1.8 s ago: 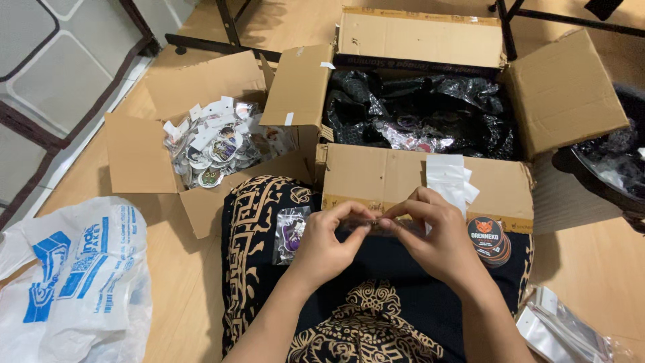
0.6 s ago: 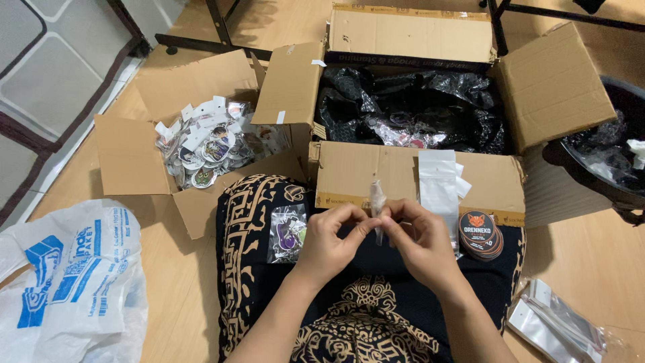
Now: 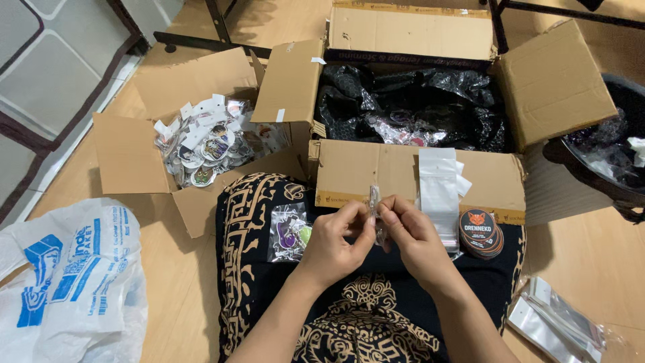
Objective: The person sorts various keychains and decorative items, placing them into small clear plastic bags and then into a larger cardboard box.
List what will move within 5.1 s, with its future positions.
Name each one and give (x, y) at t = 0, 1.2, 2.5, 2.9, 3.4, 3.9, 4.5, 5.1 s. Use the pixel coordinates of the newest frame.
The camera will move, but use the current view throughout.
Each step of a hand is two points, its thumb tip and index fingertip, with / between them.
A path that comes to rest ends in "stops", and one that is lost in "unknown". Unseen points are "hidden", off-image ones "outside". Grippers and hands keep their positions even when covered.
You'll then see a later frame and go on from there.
yellow and black character keychain: (375, 202) (357, 205) (376, 210) (393, 217) (427, 213) (508, 223) (488, 205) (493, 206)
small clear plastic wrapper: (376, 212) (370, 206) (410, 223) (408, 227) (412, 236) (415, 277) (415, 271) (415, 271)
clear bag with white header: (438, 195) (438, 195) (438, 195) (438, 195) (438, 195) (438, 195) (447, 204) (426, 183)
left hand: (369, 219)/(365, 221) (343, 196)/(352, 192) (355, 194)/(358, 199) (379, 209)/(372, 208) (371, 205)/(368, 197) (396, 234)/(384, 229) (438, 205)/(413, 184) (416, 167)/(410, 167)
right hand: (386, 208)/(376, 217) (423, 192)/(412, 190) (432, 214)/(410, 207) (418, 224)/(410, 219) (455, 223)/(447, 219) (534, 212)/(518, 207) (465, 201)/(466, 196) (467, 200)/(471, 189)

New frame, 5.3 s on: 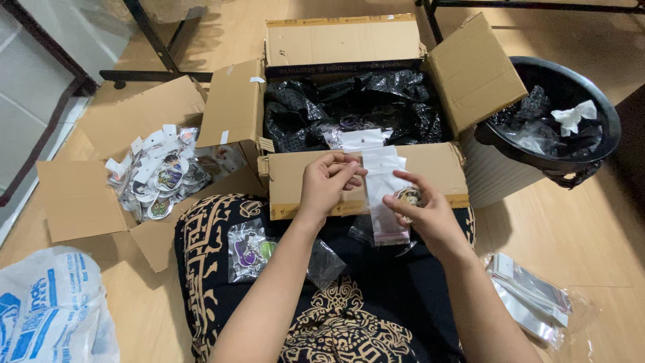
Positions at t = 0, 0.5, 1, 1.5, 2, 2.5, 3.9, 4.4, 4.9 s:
yellow and black character keychain: (407, 199) (397, 207) (399, 204) (373, 211) (372, 211) (371, 212) (354, 210) (350, 206) (350, 205)
clear bag with white header: (363, 171) (350, 192) (328, 195) (335, 192) (342, 195) (343, 197) (340, 206) (331, 202) (333, 200)
left hand: (354, 163)/(356, 162) (356, 198)/(361, 190) (344, 188)/(340, 195) (352, 189)/(353, 195) (352, 193)/(360, 193) (346, 189)/(350, 194) (347, 198)/(347, 201) (345, 196)/(349, 205) (348, 202)/(353, 208)
right hand: (389, 200)/(392, 182) (382, 193)/(379, 195) (398, 204)/(397, 189) (377, 215)/(377, 215) (380, 211)/(376, 219) (373, 216)/(377, 219) (363, 229)/(355, 216) stops

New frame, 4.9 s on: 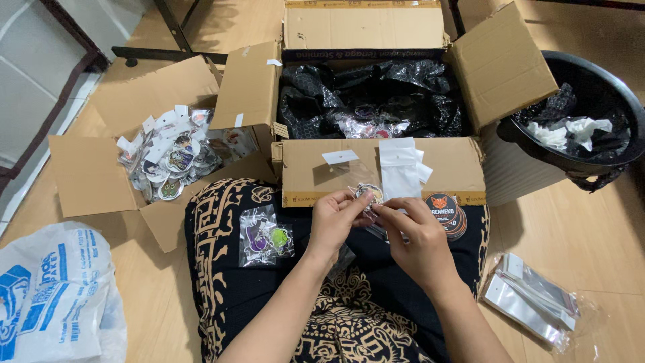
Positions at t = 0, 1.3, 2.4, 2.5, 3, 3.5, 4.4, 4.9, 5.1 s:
yellow and black character keychain: (369, 197) (367, 193) (367, 186) (366, 186) (364, 191) (373, 197) (356, 187) (341, 180) (347, 181)
clear bag with white header: (357, 190) (364, 196) (365, 193) (368, 197) (368, 205) (376, 209) (362, 198) (353, 193) (359, 193)
round Orenneko logo sticker: (440, 208) (440, 208) (440, 208) (440, 208) (446, 208) (448, 201) (458, 192) (404, 214) (393, 218)
left hand: (367, 193)/(371, 200) (366, 193)/(373, 194) (362, 193)/(376, 193) (366, 196)/(373, 188) (363, 198)/(371, 196) (369, 201)/(376, 201) (358, 193)/(362, 182) (345, 185)/(341, 172) (351, 187)/(347, 175)
right hand: (385, 221)/(375, 204) (377, 215)/(378, 205) (382, 215)/(383, 197) (382, 217)/(382, 197) (422, 214)/(435, 194) (442, 205)/(458, 190) (469, 193)/(474, 188) (425, 215)/(419, 204) (413, 217)/(408, 207)

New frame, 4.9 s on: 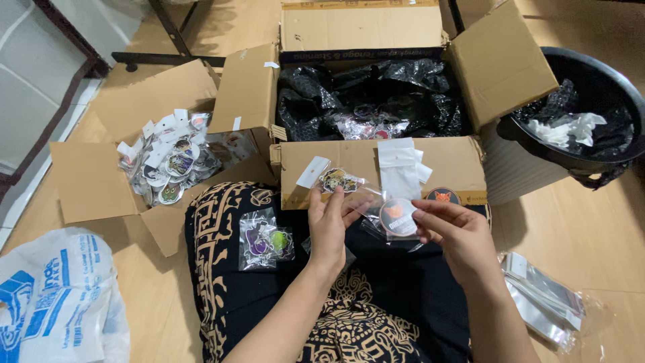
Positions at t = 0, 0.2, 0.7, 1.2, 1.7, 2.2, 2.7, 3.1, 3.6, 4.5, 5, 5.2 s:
yellow and black character keychain: (336, 182) (342, 183) (351, 189) (357, 191) (341, 185) (341, 185) (344, 185) (344, 185) hidden hidden hidden hidden
clear bag with white header: (348, 195) (354, 195) (361, 199) (368, 201) (354, 198) (356, 198) (356, 197) (355, 197) (335, 189) (365, 223) (364, 212) (366, 216)
round Orenneko logo sticker: (399, 216) (388, 220) (382, 212) (383, 209) (369, 204) (360, 200) (356, 196) (353, 194) (327, 190) (363, 230) (358, 229) (356, 229)
left hand: (339, 188)/(335, 174) (345, 189)/(341, 177) (359, 200)/(354, 182) (370, 203)/(360, 183) (356, 198)/(346, 179) (359, 199)/(349, 180) (359, 200)/(349, 179) (361, 200)/(352, 183) (347, 197)/(338, 179) (358, 194)/(365, 186) (357, 203)/(363, 188) (362, 209)/(363, 191)
right hand: (420, 216)/(415, 204) (409, 218)/(404, 207) (403, 214)/(407, 210) (402, 210)/(408, 209) (393, 224)/(389, 215) (389, 224)/(383, 212) (386, 231)/(378, 210) (382, 241)/(370, 210) (391, 216)/(397, 196) (383, 200)/(377, 198) (365, 199)/(364, 184) (365, 199)/(364, 188)

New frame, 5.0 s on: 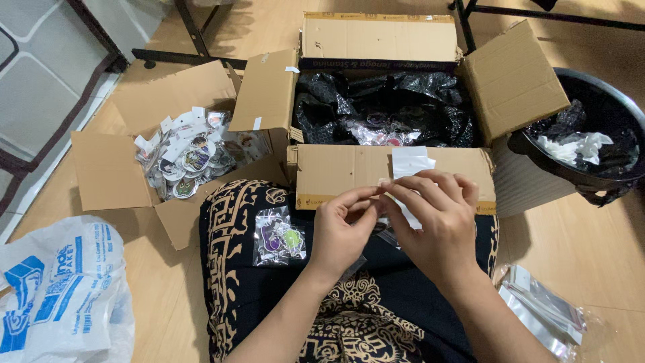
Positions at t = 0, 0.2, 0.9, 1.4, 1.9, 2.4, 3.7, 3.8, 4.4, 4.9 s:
clear bag with white header: (384, 212) (386, 216) (368, 226) (387, 234) (385, 241) (395, 245) (373, 225) (376, 223) (387, 219) (376, 203)
round Orenneko logo sticker: (378, 229) (376, 229) (369, 228) (387, 228) (386, 234) (395, 235) (376, 216) (378, 214) (385, 218) (375, 213)
left hand: (376, 203)/(383, 190) (381, 209)/(383, 192) (356, 191)/(365, 183) (372, 201)/(386, 202) (373, 203)/(383, 202) (380, 213)/(388, 202) (370, 207)/(365, 182) (369, 206)/(364, 179) (353, 195)/(376, 207) (362, 204)/(366, 186)
right hand: (387, 199)/(388, 184) (387, 199)/(387, 189) (452, 185)/(452, 174) (408, 208)/(402, 201) (410, 213)/(401, 203) (422, 220)/(409, 216) (417, 204)/(406, 194) (395, 215)/(390, 203) (404, 223)/(397, 208) (397, 204)/(392, 198)

